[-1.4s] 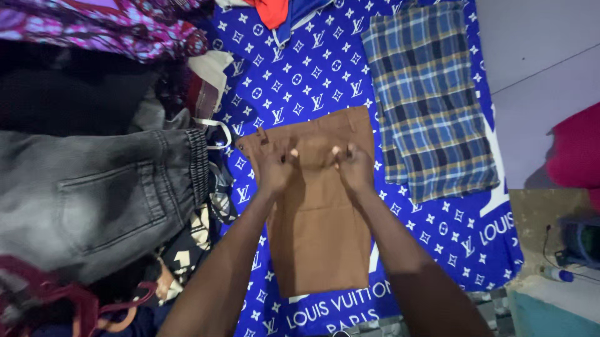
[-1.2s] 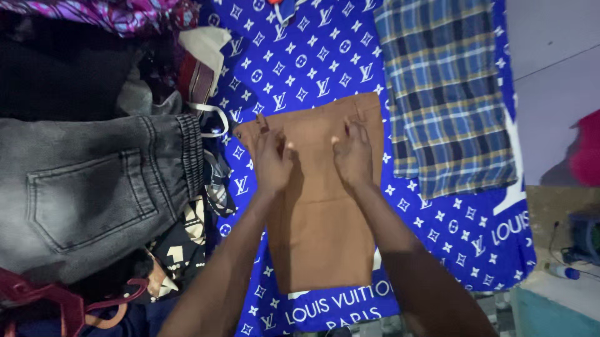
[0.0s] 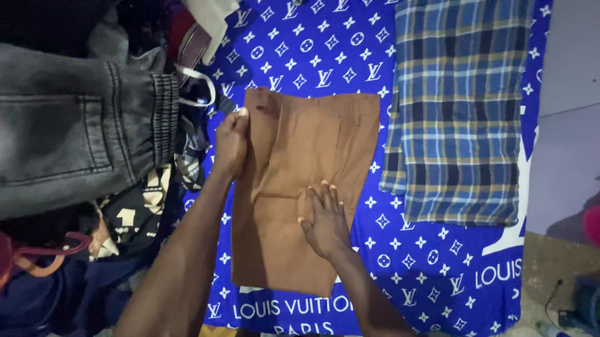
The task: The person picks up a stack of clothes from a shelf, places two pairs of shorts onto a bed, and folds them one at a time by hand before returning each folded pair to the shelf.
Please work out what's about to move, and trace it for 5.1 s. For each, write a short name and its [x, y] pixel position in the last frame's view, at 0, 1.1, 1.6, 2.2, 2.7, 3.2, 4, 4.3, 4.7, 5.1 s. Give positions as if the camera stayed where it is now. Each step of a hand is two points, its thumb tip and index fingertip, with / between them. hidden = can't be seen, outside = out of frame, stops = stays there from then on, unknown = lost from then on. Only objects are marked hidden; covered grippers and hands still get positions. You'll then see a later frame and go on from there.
brown trousers: [300, 187] [285, 192] [285, 194] [284, 241] [280, 195] [283, 189] [281, 189] [284, 190] [280, 204] [273, 201]
left hand: [244, 110]/[252, 122] [232, 186]/[226, 183] [244, 273]/[232, 254] [232, 327]/[235, 334] [221, 166]/[238, 174] [259, 223]/[260, 193] [216, 230]/[206, 216] [215, 231]/[208, 222] [209, 239]/[197, 227] [209, 233]/[202, 227]
right hand: [301, 217]/[313, 184] [306, 229]/[317, 206] [304, 278]/[329, 263] outside [319, 185]/[314, 179] [264, 220]/[268, 193] [310, 222]/[345, 212] [321, 223]/[340, 220] [322, 244]/[336, 237] [273, 229]/[290, 200]

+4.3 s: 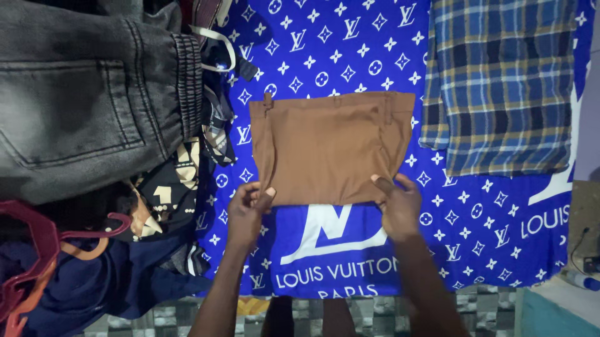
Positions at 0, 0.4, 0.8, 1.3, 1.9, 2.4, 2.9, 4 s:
brown trousers: [330, 150] [327, 164] [325, 159] [326, 156] [325, 162] [326, 159] [416, 293] outside
left hand: [272, 192]/[261, 184] [266, 200]/[250, 190] [272, 192]/[262, 187] [267, 193]/[263, 206] [291, 158]/[266, 130] [288, 167]/[272, 151] [382, 309]/[373, 262] outside
right hand: [379, 178]/[396, 174] [381, 199]/[394, 191] [332, 186]/[349, 154] [305, 163]/[325, 124] [342, 175]/[359, 147] [371, 163]/[397, 148] [502, 319]/[481, 274] outside

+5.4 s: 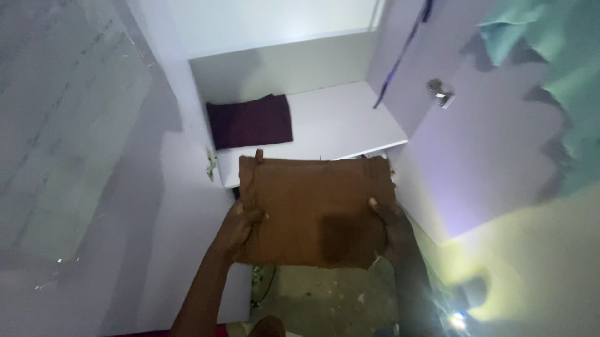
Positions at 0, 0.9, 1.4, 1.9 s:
brown trousers: [315, 212] [261, 65] [233, 48] [236, 48]
left hand: [267, 212]/[265, 194] [232, 66]/[221, 58] [212, 38]/[198, 40] [223, 59]/[207, 52]
right hand: [373, 201]/[365, 188] [287, 46]/[283, 46] [261, 44]/[259, 37] [262, 48]/[264, 40]

